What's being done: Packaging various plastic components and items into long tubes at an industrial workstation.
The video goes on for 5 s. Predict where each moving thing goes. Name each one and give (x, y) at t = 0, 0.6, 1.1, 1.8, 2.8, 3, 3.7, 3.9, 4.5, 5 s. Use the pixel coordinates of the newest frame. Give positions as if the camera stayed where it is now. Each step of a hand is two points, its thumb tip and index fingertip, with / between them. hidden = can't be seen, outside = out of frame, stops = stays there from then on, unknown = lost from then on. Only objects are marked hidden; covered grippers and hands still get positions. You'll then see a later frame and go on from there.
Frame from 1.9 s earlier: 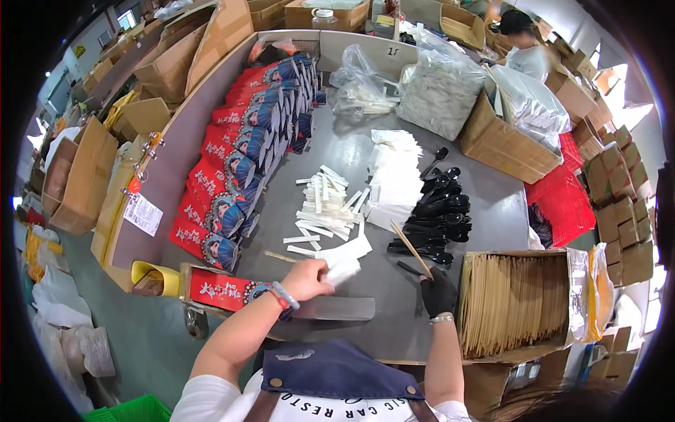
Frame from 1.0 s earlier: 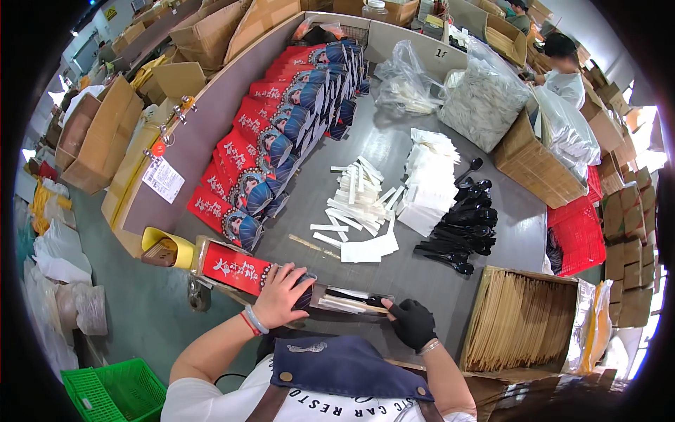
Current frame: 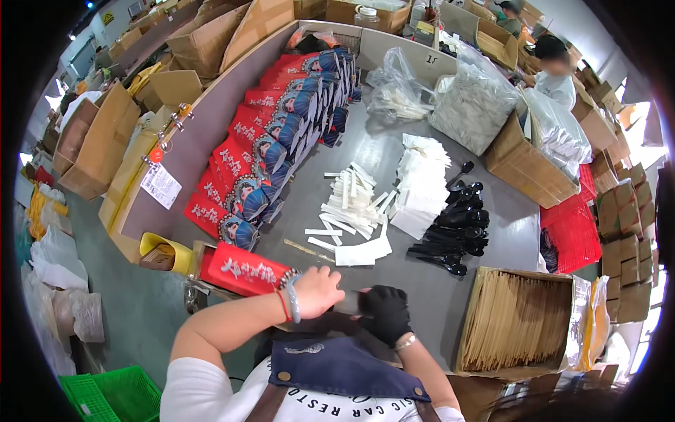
red printed cutlery sleeve: hidden (247, 277) (247, 277) (247, 277) (247, 277) (247, 277) (250, 278) (253, 281) (272, 280) (274, 281)
folded white napkin: (354, 255) (354, 255) (354, 255) (354, 255) (353, 269) (349, 297) (337, 307) (328, 307) hidden hidden
pair of wooden chopsticks: hidden hidden hidden hidden (428, 275) (431, 269) (365, 308) (344, 305) hidden hidden
black plastic spoon: hidden hidden hidden hidden (420, 275) (423, 278) (348, 297) (331, 295) hidden hidden
left hand: (323, 302)/(331, 295) (314, 298)/(294, 262) (320, 270)/(317, 248) (312, 249)/(309, 245) (344, 278)/(348, 262) (337, 303)/(344, 286) (302, 314)/(308, 283) (311, 316)/(317, 284) (325, 311)/(340, 282) (329, 302)/(336, 296)
right hand: (358, 318)/(367, 294) (367, 324)/(379, 302) (362, 303)/(375, 278) (510, 333)/(513, 334) (431, 281)/(436, 276) (436, 281)/(440, 276) (372, 317)/(366, 299) (351, 314)/(342, 297) (353, 303)/(362, 297) (347, 317)/(357, 292)

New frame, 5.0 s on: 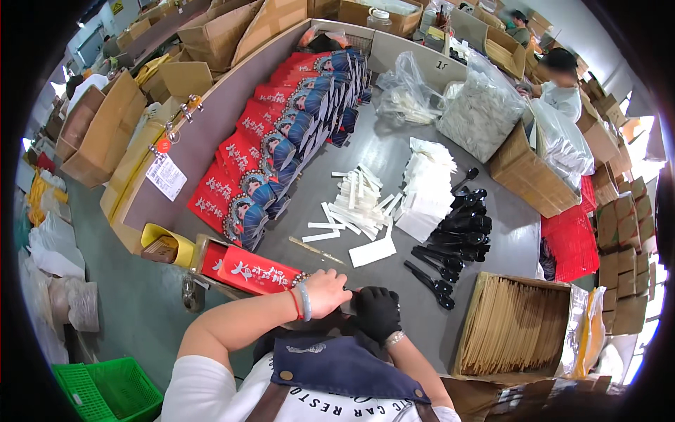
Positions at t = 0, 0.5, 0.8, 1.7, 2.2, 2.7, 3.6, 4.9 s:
folded white napkin: (372, 252) (372, 252) (372, 252) (372, 252) (372, 251) (367, 251) (348, 297) (335, 304)
pair of wooden chopsticks: hidden hidden hidden hidden hidden (422, 270) (407, 268) (359, 305)
black plastic spoon: hidden hidden hidden hidden hidden hidden (404, 276) (349, 294)
paper-wrapped toothpick: (321, 237) (321, 237) (321, 237) (333, 243) hidden hidden hidden hidden
left hand: (330, 301)/(338, 295) (313, 293)/(298, 259) (314, 296)/(296, 259) (319, 248)/(316, 245) (355, 261)/(354, 245) (350, 260)/(355, 244) (327, 301)/(333, 293) (303, 311)/(308, 279)
right hand: (348, 317)/(359, 292) (371, 318)/(386, 298) (353, 324)/(366, 298) (493, 339)/(498, 340) (475, 330)/(480, 327) (426, 287)/(432, 282) (416, 283)/(422, 277) (381, 312)/(374, 299)

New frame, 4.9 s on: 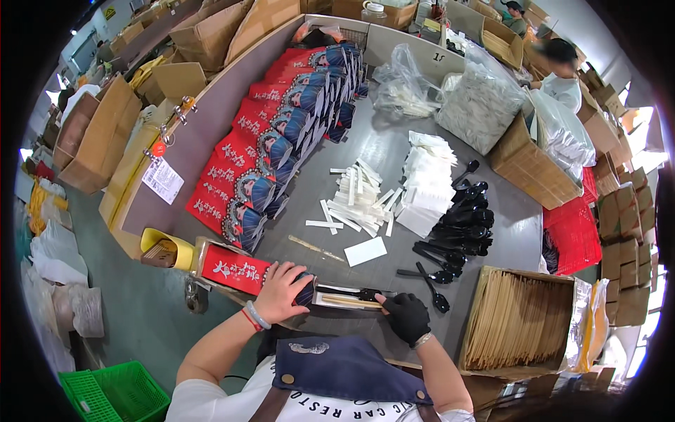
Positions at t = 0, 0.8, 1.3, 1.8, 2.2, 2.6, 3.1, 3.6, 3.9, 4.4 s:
red printed cutlery sleeve: (253, 275) (274, 280) hidden hidden hidden hidden hidden hidden hidden hidden
folded white napkin: (365, 251) (365, 251) (365, 251) (365, 251) (365, 251) (365, 251) (367, 259) (353, 302) (349, 304) (342, 304)
pair of wooden chopsticks: hidden hidden hidden hidden hidden hidden hidden (413, 268) (351, 293) (373, 309)
black plastic spoon: hidden hidden hidden hidden hidden hidden hidden (431, 257) (369, 296) (357, 296)
left hand: (305, 310)/(310, 278) (325, 303)/(340, 292) (311, 288)/(300, 256) (317, 293)/(302, 256) (323, 235)/(321, 227) (349, 255)/(346, 250) (356, 263)/(354, 250) (341, 301)/(341, 297) (330, 317)/(338, 308) (306, 312)/(312, 280)
right hand: (385, 310)/(377, 296) (354, 310)/(362, 288) (376, 318)/(388, 292) (333, 312)/(340, 286) (464, 309)/(473, 303) (499, 337)/(505, 337) (483, 307)/(483, 301) (419, 275)/(422, 270) (364, 300)/(366, 294) (382, 317)/(377, 301)

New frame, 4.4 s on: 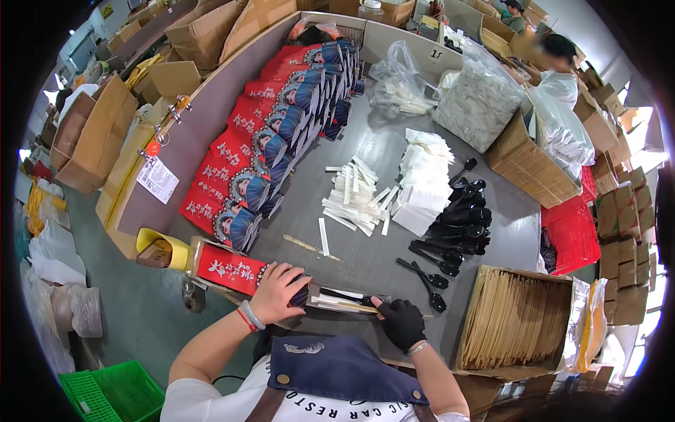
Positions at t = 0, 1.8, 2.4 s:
left hand: (302, 311)/(308, 280) (312, 295)/(294, 258) (313, 268)/(317, 247)
right hand: (378, 317)/(373, 301) (364, 317)/(379, 294) (375, 266)/(390, 243)

